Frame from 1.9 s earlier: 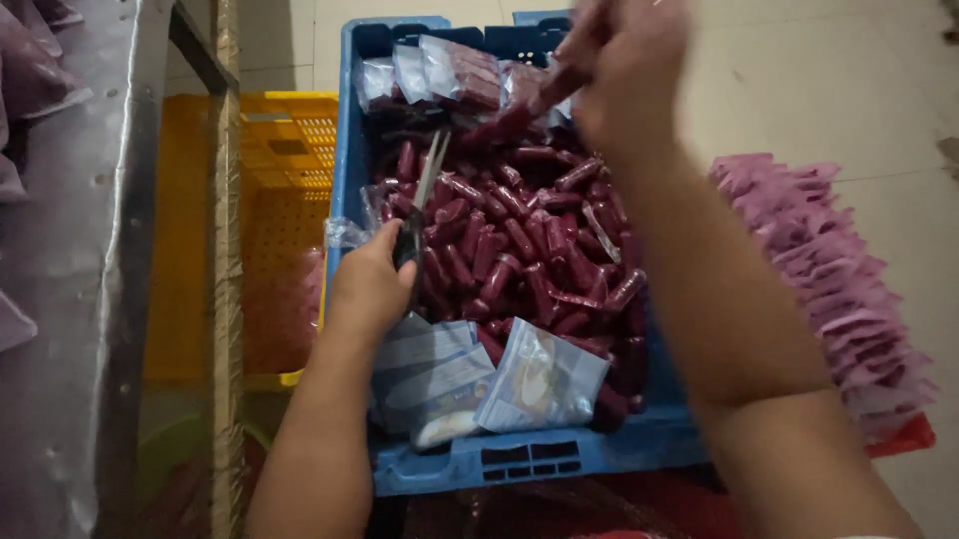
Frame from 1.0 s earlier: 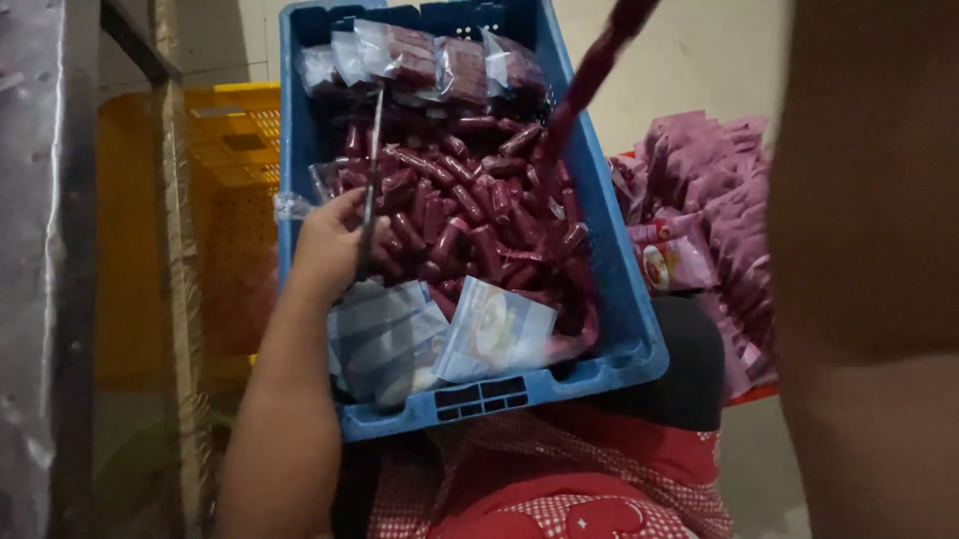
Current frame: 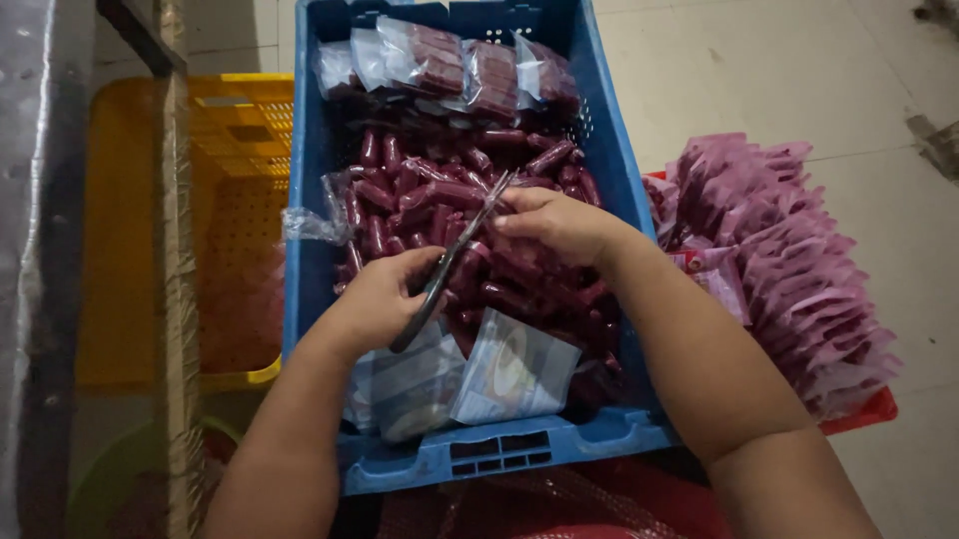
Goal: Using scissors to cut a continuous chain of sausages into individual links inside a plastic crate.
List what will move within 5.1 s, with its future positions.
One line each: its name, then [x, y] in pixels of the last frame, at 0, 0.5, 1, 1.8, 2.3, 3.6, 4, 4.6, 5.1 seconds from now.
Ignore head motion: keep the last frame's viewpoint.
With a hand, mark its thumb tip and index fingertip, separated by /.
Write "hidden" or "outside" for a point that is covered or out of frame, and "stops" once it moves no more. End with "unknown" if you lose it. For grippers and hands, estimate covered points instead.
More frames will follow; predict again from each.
black-handled scissors: [450, 260] [423, 237] [450, 269] [432, 243] [455, 270] [472, 260] [463, 244] [453, 239] [460, 254]
chain of dark red sausages: [517, 240] [519, 237] [531, 216] [502, 215] [521, 196] [536, 189] [519, 207] [509, 226] [526, 191]
left hand: [454, 302]/[455, 251] [438, 282]/[428, 234] [449, 315]/[450, 267] [438, 292]/[431, 242] [450, 319]/[455, 262] [449, 308]/[456, 243] [454, 305]/[459, 245] [436, 298]/[447, 238] [436, 304]/[445, 247]
right hand: [497, 228]/[484, 215] [520, 242]/[500, 220] [526, 209]/[507, 189] [522, 249]/[523, 228] [509, 217]/[504, 204] [524, 154]/[523, 153] [515, 202]/[497, 177] [493, 207]/[484, 181] [521, 163]/[516, 143]

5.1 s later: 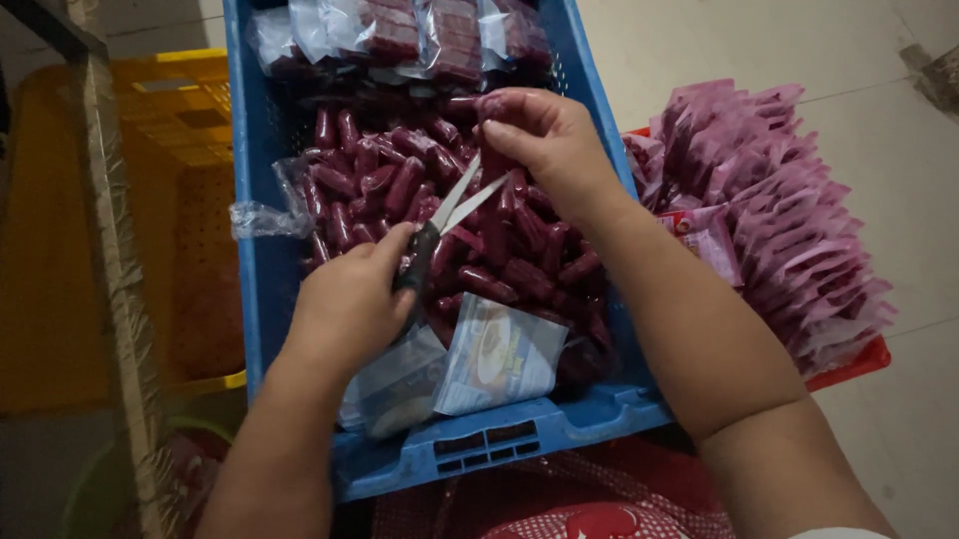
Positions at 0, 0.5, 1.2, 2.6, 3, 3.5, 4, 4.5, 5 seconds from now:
black-handled scissors: [430, 235] [424, 224] [414, 218] [374, 209] [376, 215] [385, 211] [386, 241] [420, 245] [426, 243]
chain of dark red sausages: [494, 162] [474, 185] [469, 192] [443, 167] [453, 164] [454, 189] [479, 156] [472, 186] [471, 192]
left hand: [408, 291]/[414, 229] [420, 290]/[419, 230] [405, 286]/[407, 221] [386, 259]/[376, 208] [387, 263]/[378, 215] [397, 261]/[381, 217] [397, 283]/[394, 238] [421, 299]/[414, 243] [422, 297]/[421, 240]
right hand: [485, 130]/[479, 108] [457, 204]/[441, 162] [450, 193]/[437, 167] [453, 215]/[434, 172] [470, 192]/[457, 175] [476, 217]/[457, 194] [486, 179]/[477, 166] [463, 204]/[455, 189] [459, 207]/[463, 200]

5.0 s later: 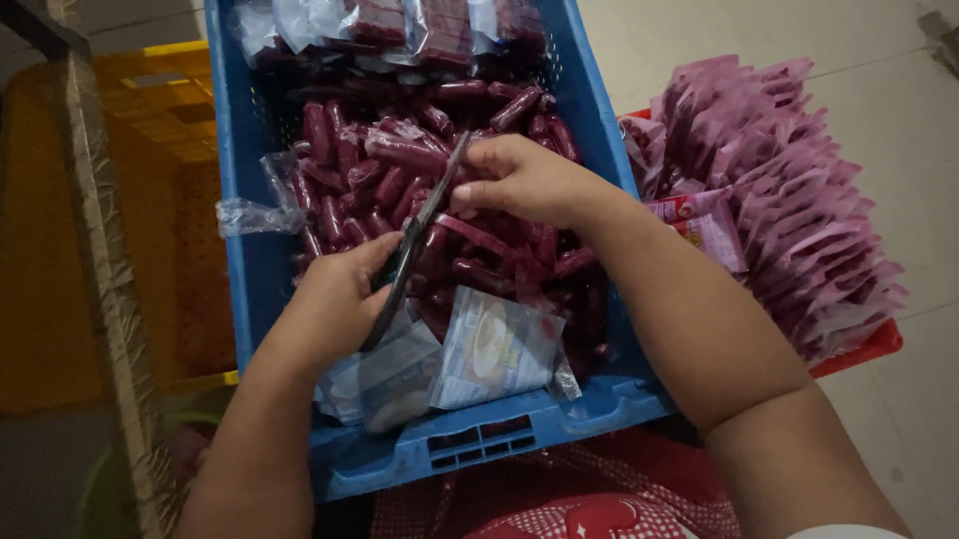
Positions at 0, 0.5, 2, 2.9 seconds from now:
black-handled scissors: [417, 237] [425, 245] [388, 225] [331, 217]
chain of dark red sausages: [462, 183] [491, 160] [501, 193] [498, 165]
left hand: [414, 292]/[412, 233] [399, 300]/[411, 233] [368, 288]/[368, 232] [335, 260]/[327, 251]
right hand: [450, 199]/[454, 192] [479, 134]/[468, 123] [504, 212]/[512, 198] [494, 132]/[492, 116]

